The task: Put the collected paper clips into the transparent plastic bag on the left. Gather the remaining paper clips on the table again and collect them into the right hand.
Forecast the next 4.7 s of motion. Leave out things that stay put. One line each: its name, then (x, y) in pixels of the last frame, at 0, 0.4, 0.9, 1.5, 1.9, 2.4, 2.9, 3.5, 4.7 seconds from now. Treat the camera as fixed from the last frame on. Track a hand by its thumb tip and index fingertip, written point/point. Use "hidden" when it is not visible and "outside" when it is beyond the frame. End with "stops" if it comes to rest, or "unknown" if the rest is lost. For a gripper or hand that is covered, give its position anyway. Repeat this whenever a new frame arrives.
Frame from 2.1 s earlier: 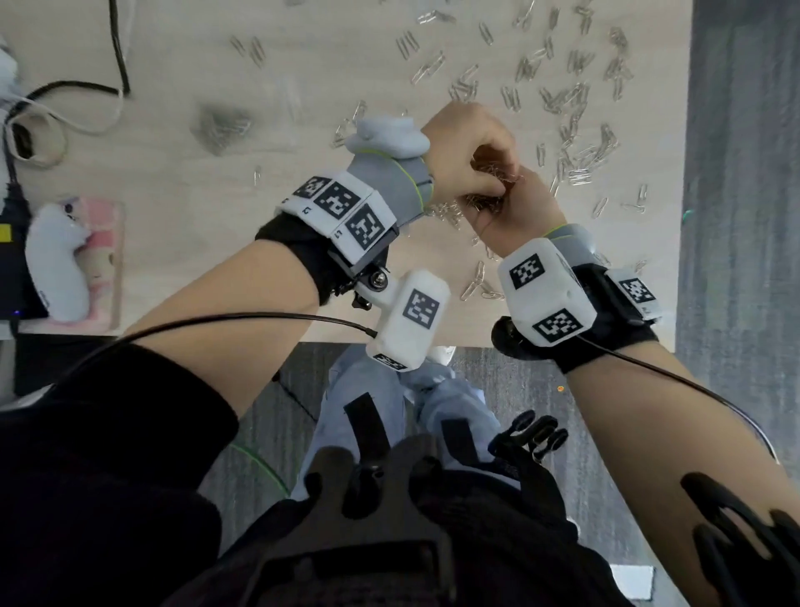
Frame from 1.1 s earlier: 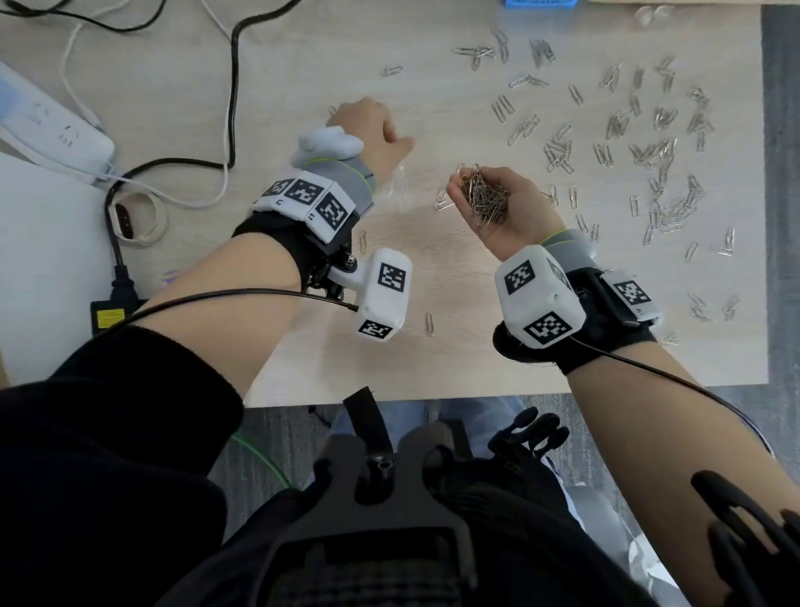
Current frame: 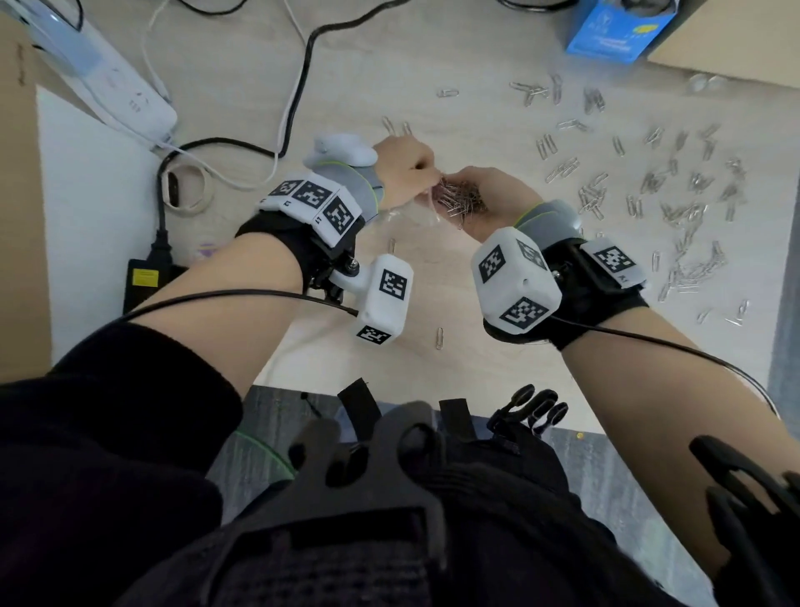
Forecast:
transparent plastic bag of paper clips: (410, 213) (396, 209) (395, 207) (395, 177) (358, 193) (363, 208) (370, 210) (424, 210) (394, 217)
bunch of silver paper clips: (459, 198) (440, 187) hidden hidden hidden hidden hidden hidden hidden
left hand: (433, 171)/(418, 186) (430, 172)/(414, 188) (422, 162)/(403, 176) (402, 122)/(372, 126) (363, 129)/(345, 154) (354, 154)/(357, 172) (371, 159)/(370, 173) (426, 210)/(414, 214) (463, 321)/(416, 251)
right hand: (443, 182)/(433, 176) (450, 148)/(424, 176) (467, 159)/(446, 158) (397, 185)/(380, 177) (381, 180)/(368, 183) (423, 159)/(408, 134) (439, 190)/(426, 152) (526, 272)/(529, 224) (548, 333)/(611, 298)

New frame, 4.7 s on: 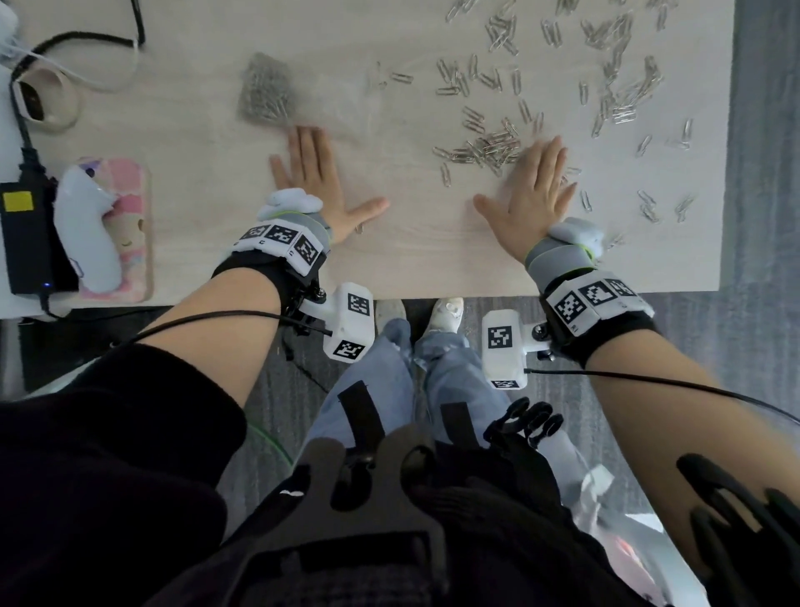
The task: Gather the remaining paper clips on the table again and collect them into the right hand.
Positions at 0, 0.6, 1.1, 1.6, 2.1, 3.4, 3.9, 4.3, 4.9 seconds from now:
bunch of silver paper clips: (485, 148) (485, 148) (485, 148) (516, 151) (518, 144) stops
left hand: (385, 202)/(319, 132) (467, 192)/(439, 107) (471, 206)/(454, 108) (549, 238)/(545, 119) (545, 166)/(523, 82) (493, 45)/outside (505, 1)/outside (525, 62)/(522, 38) (633, 43)/outside
right hand: (477, 199)/(540, 147) (499, 195)/(551, 147) (552, 213)/(616, 196) (606, 185)/(672, 170) (571, 180)/(627, 155) (569, 57)/(619, 19) (584, 53)/(632, 21) (591, 64)/(634, 36) (639, 67)/(671, 48)

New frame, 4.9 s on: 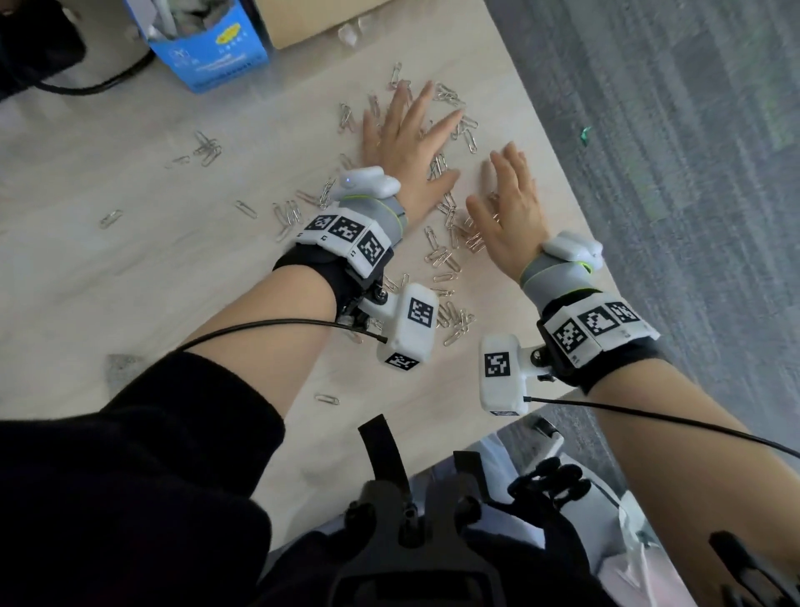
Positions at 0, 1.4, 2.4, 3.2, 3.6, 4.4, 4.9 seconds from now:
bunch of silver paper clips: (444, 313) (404, 284) (381, 252) (450, 239) (480, 270) (478, 291) (463, 308)
left hand: (454, 175)/(457, 114) (449, 343)/(368, 247) (405, 271)/(394, 262) (486, 280)/(493, 252) (411, 253)/(448, 226) (416, 319)/(403, 294) (409, 316)/(396, 285)
right hand: (471, 196)/(492, 157) (469, 303)/(473, 255) (455, 253)/(438, 248) (457, 225)/(432, 233) (470, 253)/(462, 266) (464, 283)/(454, 293) (447, 302)/(438, 313)

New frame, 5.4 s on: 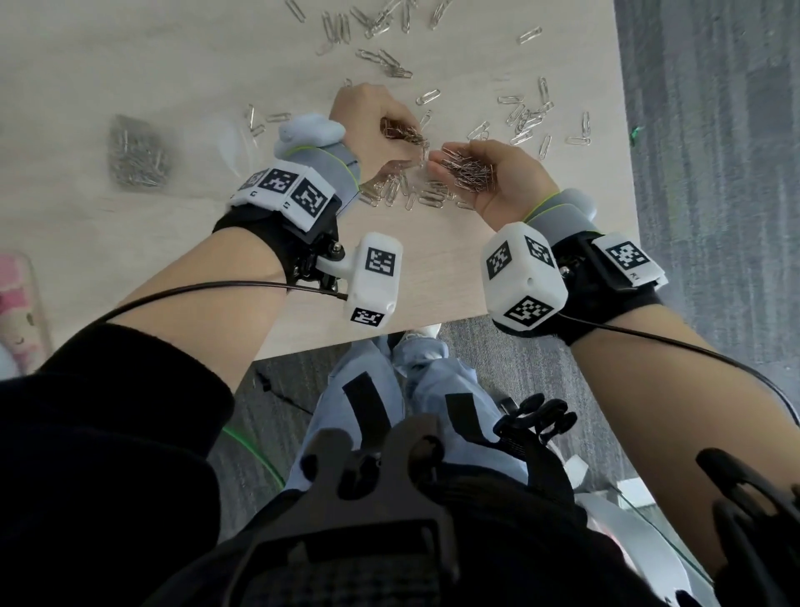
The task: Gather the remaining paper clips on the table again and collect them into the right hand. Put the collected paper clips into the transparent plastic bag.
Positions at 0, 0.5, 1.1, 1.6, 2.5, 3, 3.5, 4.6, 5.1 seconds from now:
transparent plastic bag of paper clips: (162, 153) (162, 153) (162, 153) (162, 153) (252, 176) (251, 181) (229, 167) (199, 161) (257, 181)
bunch of silver paper clips: (466, 170) (449, 128) (445, 121) (426, 118) (307, 142) (280, 143) (236, 122) hidden hidden
left hand: (427, 156)/(419, 130) (457, 153)/(462, 127) (471, 162)/(461, 115) (423, 153)/(422, 88) (262, 142)/(213, 144) (212, 151)/(220, 167) (196, 116)/(188, 133) (167, 85)/(147, 106) (272, 110)/(251, 137)
right hand: (465, 147)/(450, 150) (446, 115)/(424, 105) (433, 103)/(414, 96) (417, 99)/(388, 98) (299, 120)/(264, 126) (272, 123)/(240, 129) (216, 94)/(193, 109) (236, 107)/(220, 108) (384, 124)/(375, 105)

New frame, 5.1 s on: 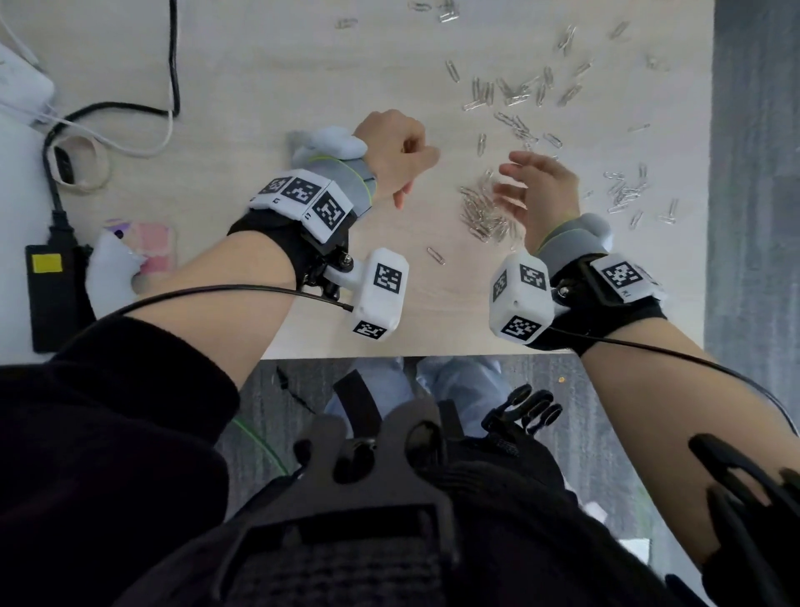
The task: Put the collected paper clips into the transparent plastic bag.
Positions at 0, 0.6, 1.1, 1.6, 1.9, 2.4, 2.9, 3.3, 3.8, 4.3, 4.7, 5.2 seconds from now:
transparent plastic bag of paper clips: (381, 200) (324, 157) stops
pile of silver paper clips: (485, 210) (504, 217) (498, 216) (489, 212) (486, 212) (496, 211) (499, 201) (497, 154) (492, 166) (492, 166) (492, 166) (509, 157)
left hand: (431, 151)/(415, 170) (512, 219)/(463, 136) (521, 232)/(474, 158) (476, 211)/(421, 154) (505, 248)/(468, 164) (490, 263)/(453, 167) (512, 227)/(479, 133) (506, 168)/(481, 88) (426, 52)/outside (484, 78)/(460, 17) (496, 67)/(477, 12) (532, 103)/(537, 52)
right hand: (511, 176)/(510, 160) (618, 217)/(640, 187) (557, 217)/(591, 169) (536, 221)/(589, 171) (506, 247)/(533, 178) (521, 259)/(572, 182) (504, 216)/(545, 152) (505, 156)/(542, 107) (535, 68)/(589, 30) (547, 70)/(576, 39) (537, 76)/(568, 27) (582, 95)/(609, 49)

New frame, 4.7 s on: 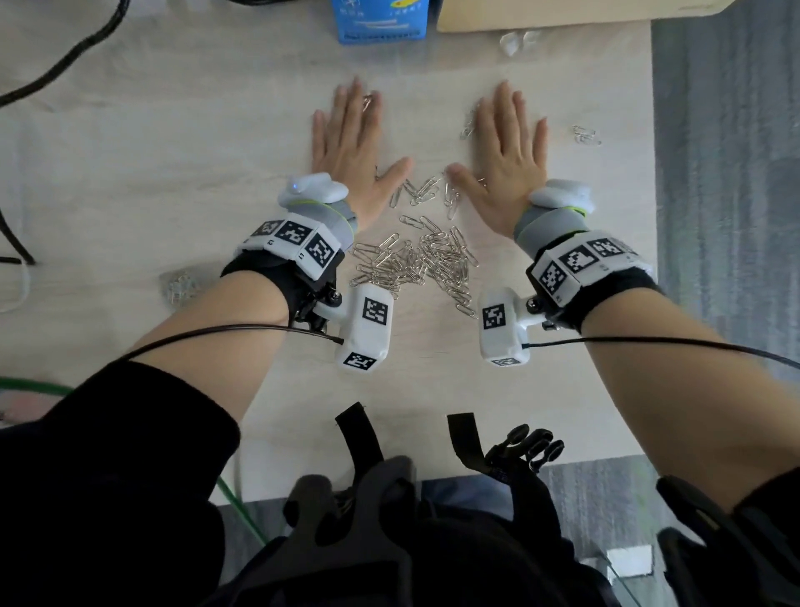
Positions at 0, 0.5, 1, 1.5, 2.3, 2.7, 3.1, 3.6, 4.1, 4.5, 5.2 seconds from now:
pile of silver paper clips: (419, 259) (434, 252) (436, 250) (445, 251) (435, 243) (419, 244) (419, 244) (419, 239) (432, 234) (440, 226) (440, 225)
left hand: (404, 160)/(375, 96) (446, 203)/(446, 143) (473, 216)/(482, 170) (479, 200)/(491, 149) (404, 274)/(412, 217) (379, 315)/(350, 246) (352, 318)/(313, 254) (406, 292)/(368, 228) (447, 298)/(424, 194) (454, 252)/(439, 212) (455, 245)/(445, 218)
right hand: (453, 163)/(485, 101) (506, 184)/(534, 128) (473, 240)/(493, 184) (499, 254)/(521, 197) (480, 301)/(524, 247) (469, 348)/(528, 311) (428, 319)/(495, 278) (415, 290)/(475, 237) (484, 243)/(482, 204) (473, 233)/(450, 213) (485, 202)/(459, 208)

